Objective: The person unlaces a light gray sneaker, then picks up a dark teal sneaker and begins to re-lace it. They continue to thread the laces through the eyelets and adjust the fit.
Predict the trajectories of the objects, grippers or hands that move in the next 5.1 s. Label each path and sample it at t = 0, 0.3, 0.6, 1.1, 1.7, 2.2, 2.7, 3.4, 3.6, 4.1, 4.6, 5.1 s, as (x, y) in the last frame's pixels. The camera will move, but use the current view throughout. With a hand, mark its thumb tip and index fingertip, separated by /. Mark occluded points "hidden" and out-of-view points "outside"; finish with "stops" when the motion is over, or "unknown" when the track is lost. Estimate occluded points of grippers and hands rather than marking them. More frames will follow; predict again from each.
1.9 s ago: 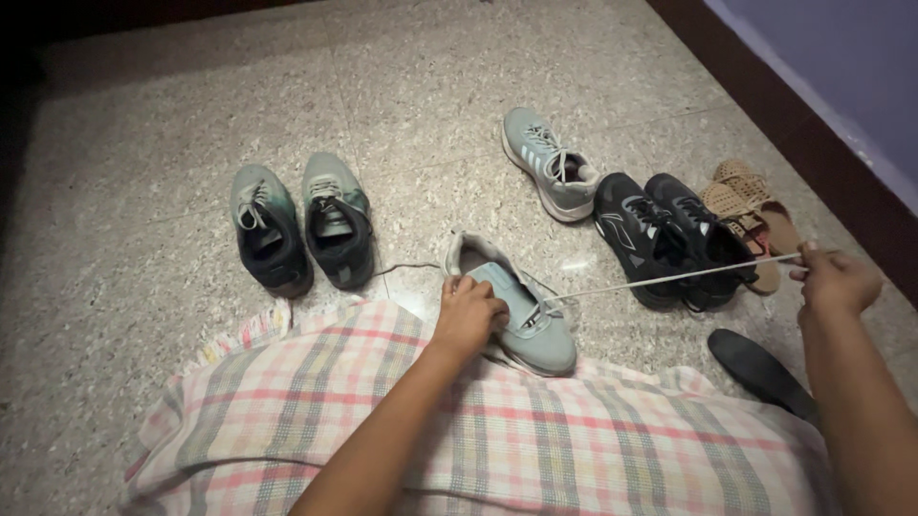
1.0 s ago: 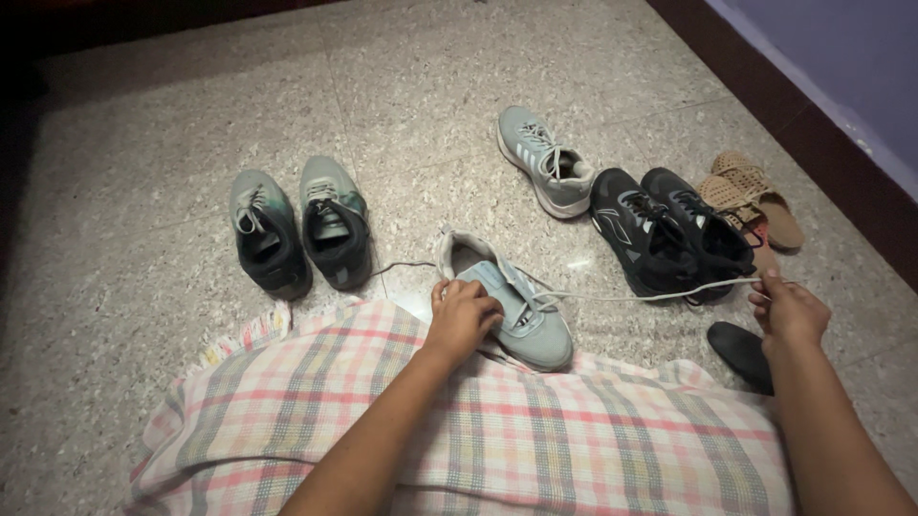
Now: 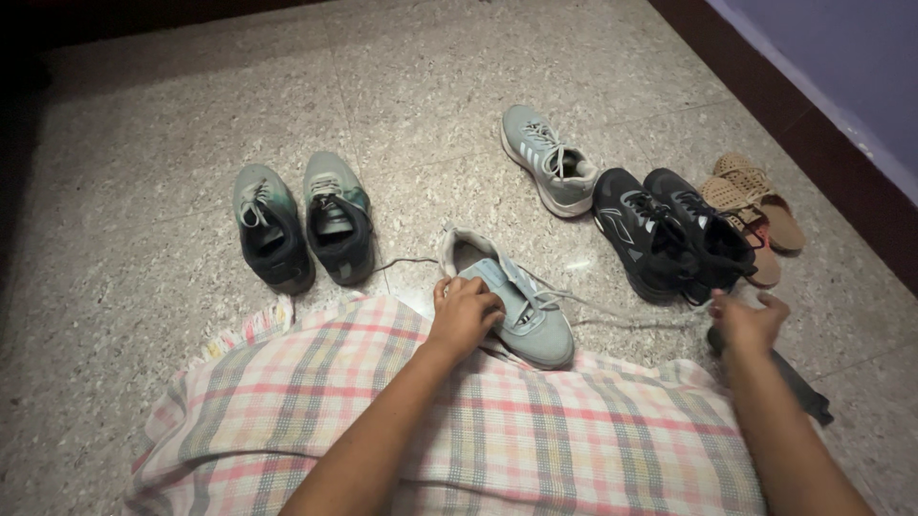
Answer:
light gray shoelace: (617, 315) (561, 300) (561, 300) (543, 305) (618, 314) (670, 303) (639, 305) (583, 309) (568, 306) stops
right hand: (714, 292)/(746, 290) (583, 319)/(576, 299) (575, 342)/(576, 324) (546, 327)/(546, 302) (699, 338)/(717, 330) (886, 305)/(881, 302) unknown

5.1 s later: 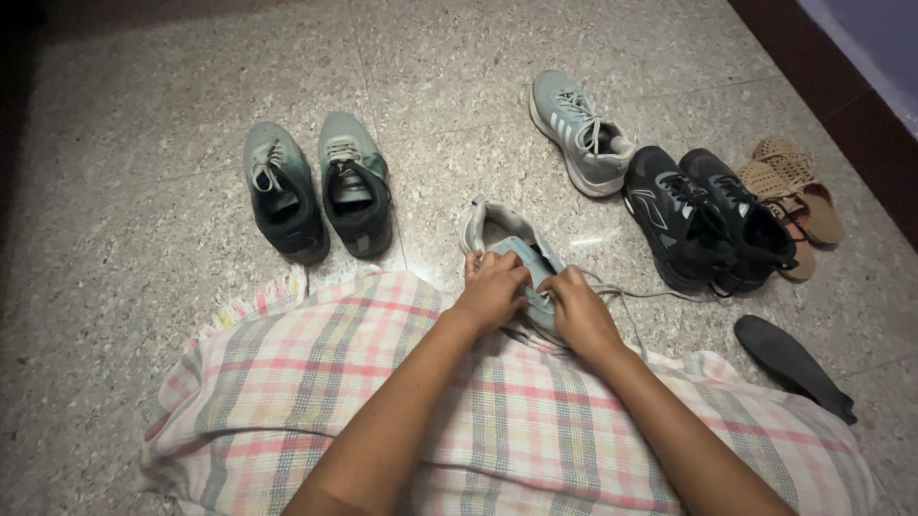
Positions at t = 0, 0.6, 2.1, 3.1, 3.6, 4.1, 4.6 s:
light gray shoelace: (602, 290) (605, 283) (630, 273) (605, 276) (545, 298) (533, 349) (539, 364)
left hand: (523, 304)/(528, 283) (529, 313)/(523, 283) (544, 269)/(540, 247) (540, 261)/(527, 257) (538, 259)/(524, 257) (539, 260)/(527, 258) (555, 276)/(538, 273)
right hand: (558, 296)/(545, 289) (631, 286)/(646, 271) (553, 296)/(552, 278) (535, 282)/(547, 297) (522, 365)/(522, 365) (535, 284)/(549, 301) (554, 317)/(562, 329)

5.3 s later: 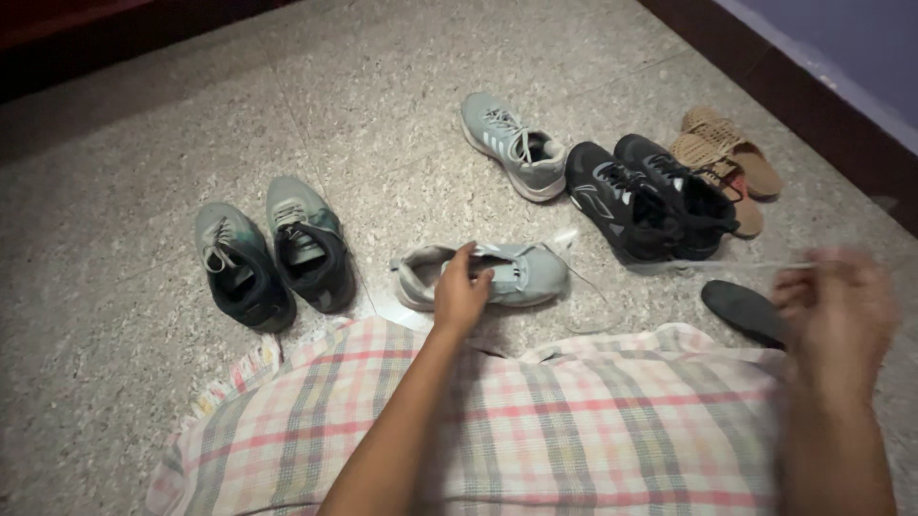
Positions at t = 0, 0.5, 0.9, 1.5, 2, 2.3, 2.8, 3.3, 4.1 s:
light gray sneaker: (485, 277) (481, 274) (493, 263) (515, 277) (473, 304) (483, 300) (491, 253) (486, 254) (488, 245)
light gray shoelace: (645, 267) (603, 248) (603, 248) (603, 248) (603, 248) (603, 248) (603, 248) (485, 279) (499, 281)
left hand: (490, 271)/(471, 245) (472, 327)/(464, 287) (497, 292)/(494, 273) (494, 293)/(465, 286) (521, 304)/(518, 335) (495, 306)/(489, 305) (470, 332)/(462, 307) (496, 344)/(496, 315) (496, 349)/(485, 317)
right hand: (797, 261)/(781, 263) (606, 329)/(617, 296) (585, 333)/(591, 309) (568, 341)/(576, 332) (572, 335)/(574, 322) (569, 338)/(572, 330) (530, 308)/(540, 277) (515, 309)/(524, 299) (518, 317)/(530, 310)

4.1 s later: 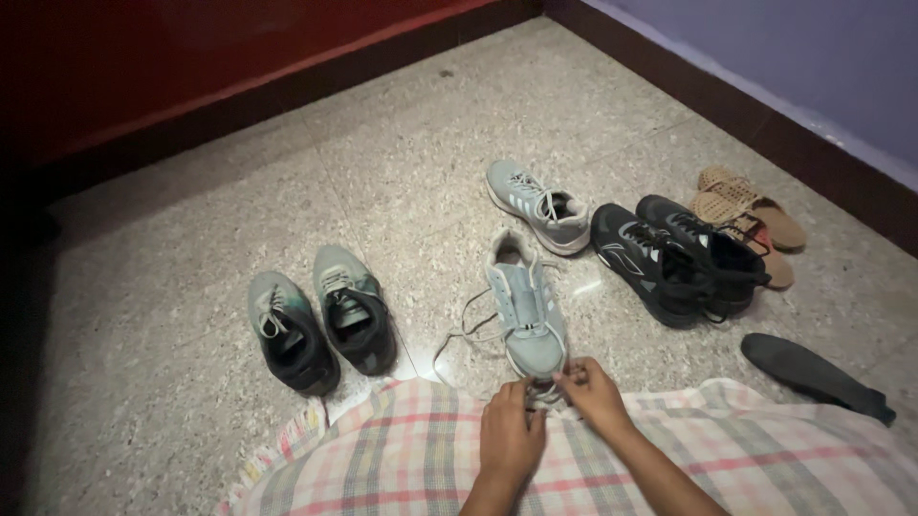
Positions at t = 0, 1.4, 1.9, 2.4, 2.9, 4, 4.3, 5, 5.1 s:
light gray shoelace: (552, 344) (583, 343) (562, 377) (559, 386) (592, 369) (586, 369) (583, 381) (574, 381) (571, 382)
left hand: (542, 411)/(528, 379) (529, 388)/(520, 387) (543, 402)/(539, 404) (556, 410)/(546, 415) (541, 397)/(535, 407) (546, 401)/(542, 404) (550, 405)/(547, 405) (546, 400)/(542, 394) (544, 399)/(541, 395)
right hand: (557, 378)/(568, 370) (624, 332)/(606, 328) (564, 380)/(554, 387) (601, 370)/(588, 370) (616, 367)/(598, 370) (565, 396)/(557, 398) (561, 397)/(555, 405) (572, 389)/(569, 396) (572, 391)/(568, 397)

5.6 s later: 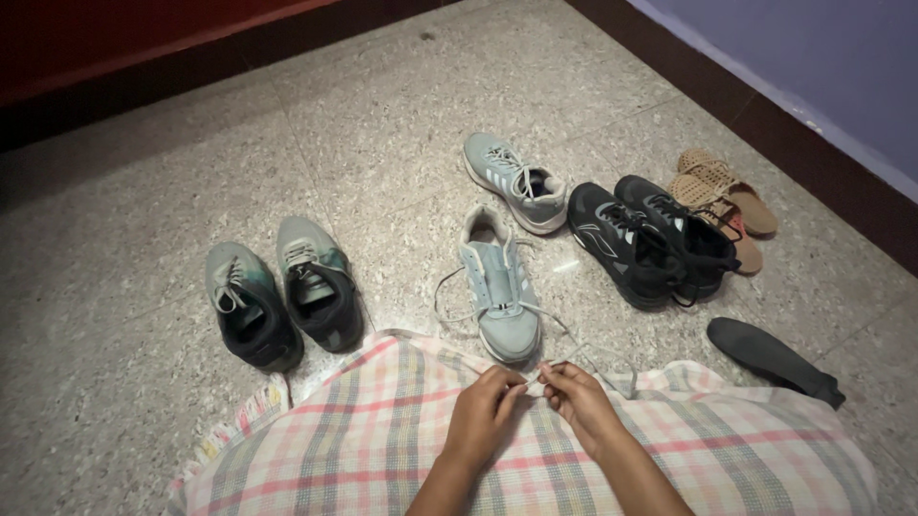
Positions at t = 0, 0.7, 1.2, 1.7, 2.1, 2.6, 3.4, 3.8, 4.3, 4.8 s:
light gray shoelace: (535, 376) (529, 373) (523, 379) (522, 381) (522, 384) (522, 384) (523, 387) (522, 378) (503, 350) (490, 345)
left hand: (523, 390)/(519, 384) (513, 383)/(508, 383) (517, 391)/(511, 391) (518, 391)/(511, 391) (518, 394)/(512, 390) (521, 394)/(513, 388) (519, 392)/(512, 387) (506, 382)/(505, 381) (437, 353)/(442, 354) (391, 346)/(396, 342)
right hand: (549, 368)/(545, 373) (549, 368)/(544, 373) (528, 386)/(526, 396) (528, 385)/(527, 396) (530, 384)/(530, 393) (532, 382)/(527, 387) (532, 384)/(525, 383) (535, 380)/(527, 374) (574, 362)/(563, 357) (588, 357)/(582, 353)

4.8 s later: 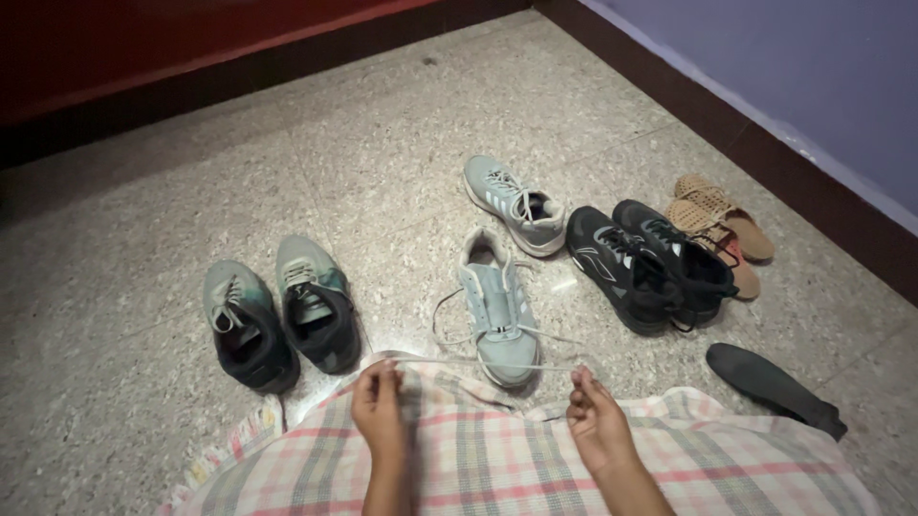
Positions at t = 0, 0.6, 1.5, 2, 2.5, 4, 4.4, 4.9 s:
light gray shoelace: (491, 364) (563, 341) (554, 341) (554, 341) (549, 358) (505, 345) stops
dark teal and gray sneaker: (317, 304) (318, 301) (301, 332) (298, 328) (305, 326) (339, 293) (332, 293) (318, 301)
left hand: (391, 364)/(396, 361) (366, 357)/(336, 327) (299, 309)/(285, 296) (333, 326)/(317, 326) (369, 331)/(330, 329) (384, 346)/(367, 315) (379, 342)/(360, 310) (369, 342)/(349, 312)
right hand: (588, 377)/(582, 373) (614, 372)/(591, 377) (603, 370)/(584, 376) (600, 372)/(581, 375) (571, 387)/(564, 393) (272, 478)/(258, 456) (382, 318)/(387, 295) (397, 325)/(399, 315)

